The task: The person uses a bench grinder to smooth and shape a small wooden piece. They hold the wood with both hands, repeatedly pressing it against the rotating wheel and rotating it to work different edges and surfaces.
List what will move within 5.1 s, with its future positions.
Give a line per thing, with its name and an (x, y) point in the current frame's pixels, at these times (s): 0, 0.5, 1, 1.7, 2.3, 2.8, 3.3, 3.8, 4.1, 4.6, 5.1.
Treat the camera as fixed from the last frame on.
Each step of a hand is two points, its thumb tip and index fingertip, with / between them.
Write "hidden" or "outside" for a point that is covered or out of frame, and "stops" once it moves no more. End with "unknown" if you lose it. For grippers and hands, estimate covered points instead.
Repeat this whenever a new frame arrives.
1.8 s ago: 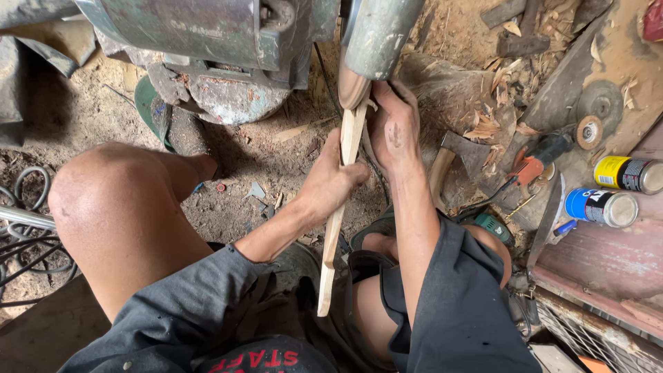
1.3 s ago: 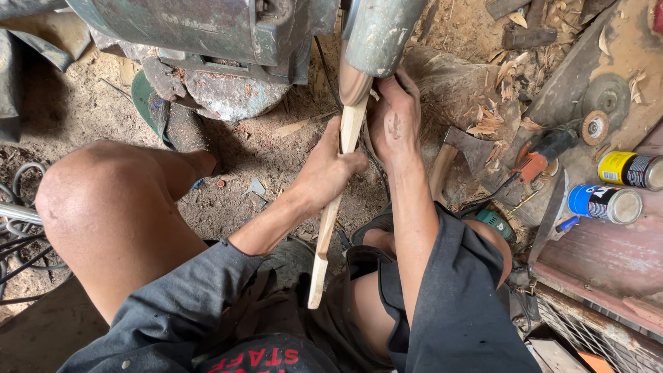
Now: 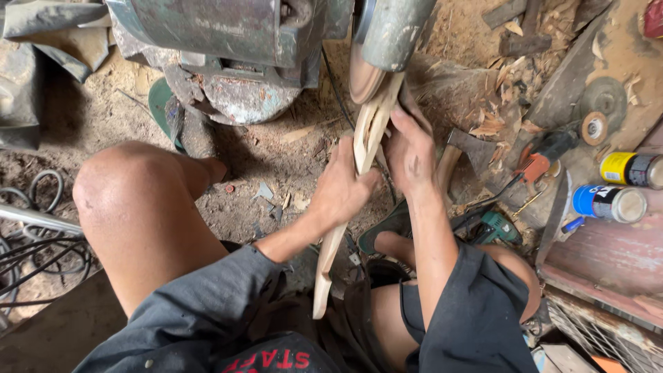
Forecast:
carved pale wooden piece: (357, 174) (352, 159) (353, 160) (344, 190) (350, 178) (346, 175) (341, 182) (336, 187) (343, 184) (342, 180) (342, 188)
left hand: (373, 180)/(358, 153) (371, 166)/(356, 134) (370, 165)/(354, 130) (357, 206)/(346, 175) (365, 185)/(348, 151) (359, 179)/(349, 151) (355, 187)/(342, 154) (347, 201)/(341, 174) (356, 193)/(346, 157) (352, 192)/(348, 166) (354, 198)/(348, 172)
right hand: (399, 108)/(393, 74) (395, 68)/(381, 61) (395, 67)/(382, 61) (373, 105)/(364, 86) (387, 113)/(378, 86) (374, 102)/(367, 82) (368, 113)/(366, 90) (365, 131)/(367, 102) (376, 124)/(379, 93) (367, 115)/(369, 87) (367, 127)/(370, 101)

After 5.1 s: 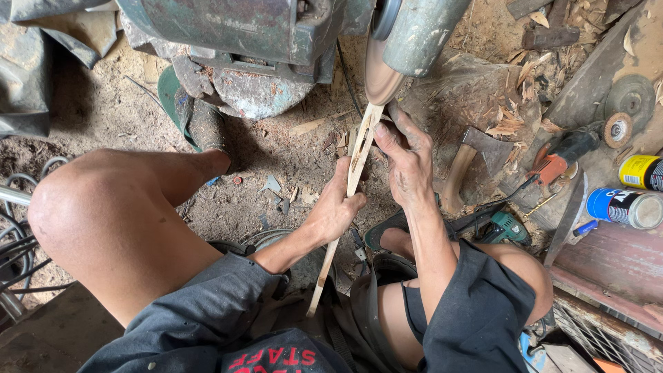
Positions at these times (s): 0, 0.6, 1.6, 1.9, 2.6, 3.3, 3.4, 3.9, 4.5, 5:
carved pale wooden piece: (351, 190) (357, 183) (356, 185) (369, 155) (357, 142) (359, 146) (358, 148) (356, 151) (365, 147) (360, 146)
left hand: (363, 200)/(357, 173) (367, 194)/(365, 162) (366, 195)/(366, 162) (354, 189)/(365, 145) (348, 168)/(360, 124) (348, 175)/(355, 132) (349, 177)/(355, 137) (346, 186)/(350, 141) (347, 185)/(353, 143) (351, 176)/(358, 139)
right hand: (379, 129)/(383, 100) (378, 125)/(382, 92) (376, 126)/(383, 94) (383, 158)/(409, 101) (377, 112)/(382, 80) (376, 124)/(377, 85) (377, 128)/(377, 86) (373, 142)/(373, 98) (387, 133)/(387, 89) (384, 115)/(383, 87)

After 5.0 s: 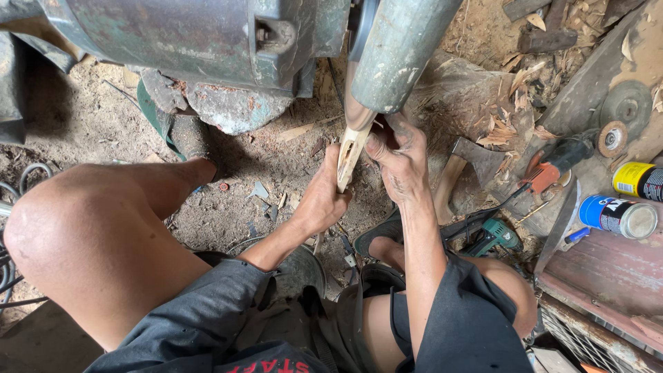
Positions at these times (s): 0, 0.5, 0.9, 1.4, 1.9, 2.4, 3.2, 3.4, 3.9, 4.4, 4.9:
carved pale wooden piece: (347, 166) (347, 167) (347, 168) (352, 179) (347, 182) (342, 193) (348, 188) (346, 191) (343, 200) (353, 203) (349, 200)
left hand: (338, 193)/(345, 156) (343, 193)/(351, 158) (350, 192)/(357, 147) (362, 191)/(351, 156) (359, 194)/(349, 157) (352, 204)/(344, 172) (358, 197)/(347, 160) (355, 199)/(345, 167) (353, 212)/(339, 170) (369, 221)/(331, 160) (371, 202)/(348, 155)
right hand: (369, 140)/(370, 107) (367, 133)/(375, 100) (370, 129)/(380, 97) (394, 113)/(381, 95) (378, 124)/(376, 103) (368, 136)/(368, 111) (387, 120)/(376, 95) (382, 129)/(374, 100) (377, 144)/(367, 115) (408, 144)/(379, 118) (387, 124)/(376, 99)

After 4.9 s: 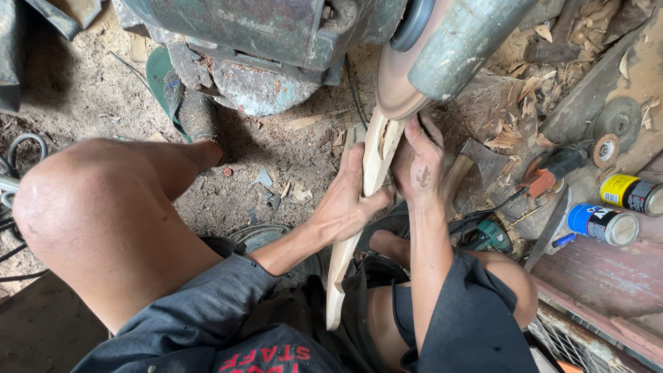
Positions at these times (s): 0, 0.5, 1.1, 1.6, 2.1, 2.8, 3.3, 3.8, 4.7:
left hand: (393, 194)/(369, 147) (384, 204)/(362, 157) (392, 216)/(353, 157) (387, 191)/(367, 153) (377, 201)/(362, 165) (402, 176)/(385, 153) (387, 191)/(374, 161) (389, 200)/(370, 168) (393, 174)/(376, 155)
right hand: (415, 119)/(402, 94) (406, 132)/(397, 103) (426, 149)/(397, 125) (407, 123)/(397, 98) (400, 136)/(392, 107) (422, 108)/(410, 85) (406, 124)/(399, 96) (413, 136)/(408, 100) (413, 112)/(404, 89)

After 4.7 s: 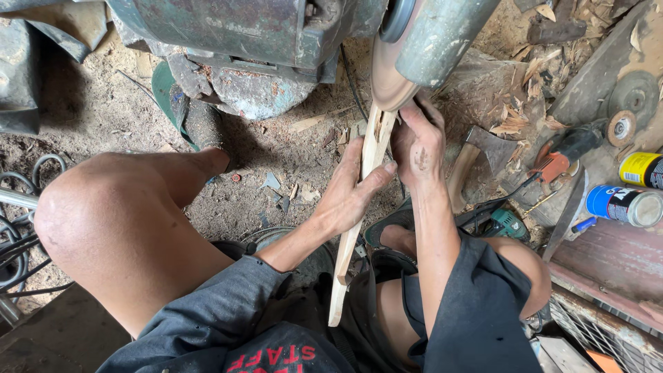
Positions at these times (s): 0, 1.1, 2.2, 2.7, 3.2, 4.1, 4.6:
carved pale wooden piece: (366, 181) (362, 189) (358, 193) (356, 196) (357, 192) (393, 168) (382, 146)
left hand: (391, 169)/(375, 150) (383, 189)/(370, 162) (379, 192)/(371, 164) (374, 204)/(365, 182) (375, 193)/(370, 170) (358, 205)/(379, 163) (350, 183)/(368, 139)
right hand: (407, 104)/(397, 82) (400, 121)/(394, 96) (393, 126)/(391, 97) (390, 140)/(396, 106) (389, 128)/(390, 97) (398, 199)/(437, 127) (395, 157)/(410, 100)

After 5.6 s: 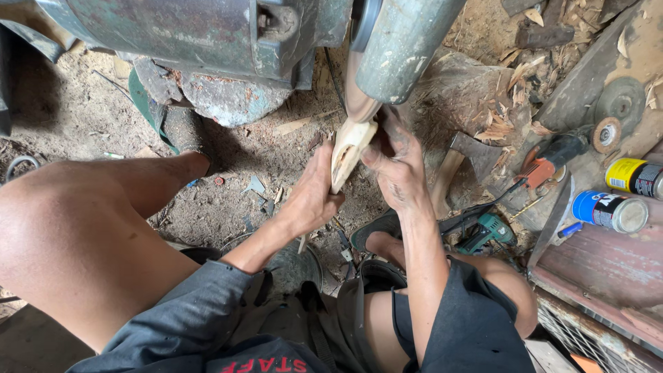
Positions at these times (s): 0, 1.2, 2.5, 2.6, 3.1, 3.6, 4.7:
carved pale wooden piece: (347, 161) (399, 224) (416, 121) (409, 119) (374, 139) (379, 148) (351, 154)
left hand: (330, 196)/(338, 149) (353, 176)/(361, 179) (373, 182)/(392, 179) (374, 180)/(395, 174) (347, 201)/(342, 146) (366, 184)/(355, 159) (353, 182)/(340, 142)
right hand: (369, 152)/(370, 109) (391, 154)/(404, 123) (453, 99)/(407, 88) (443, 98)/(397, 90) (396, 114)/(356, 116) (411, 128)/(371, 130) (373, 110)/(372, 84)

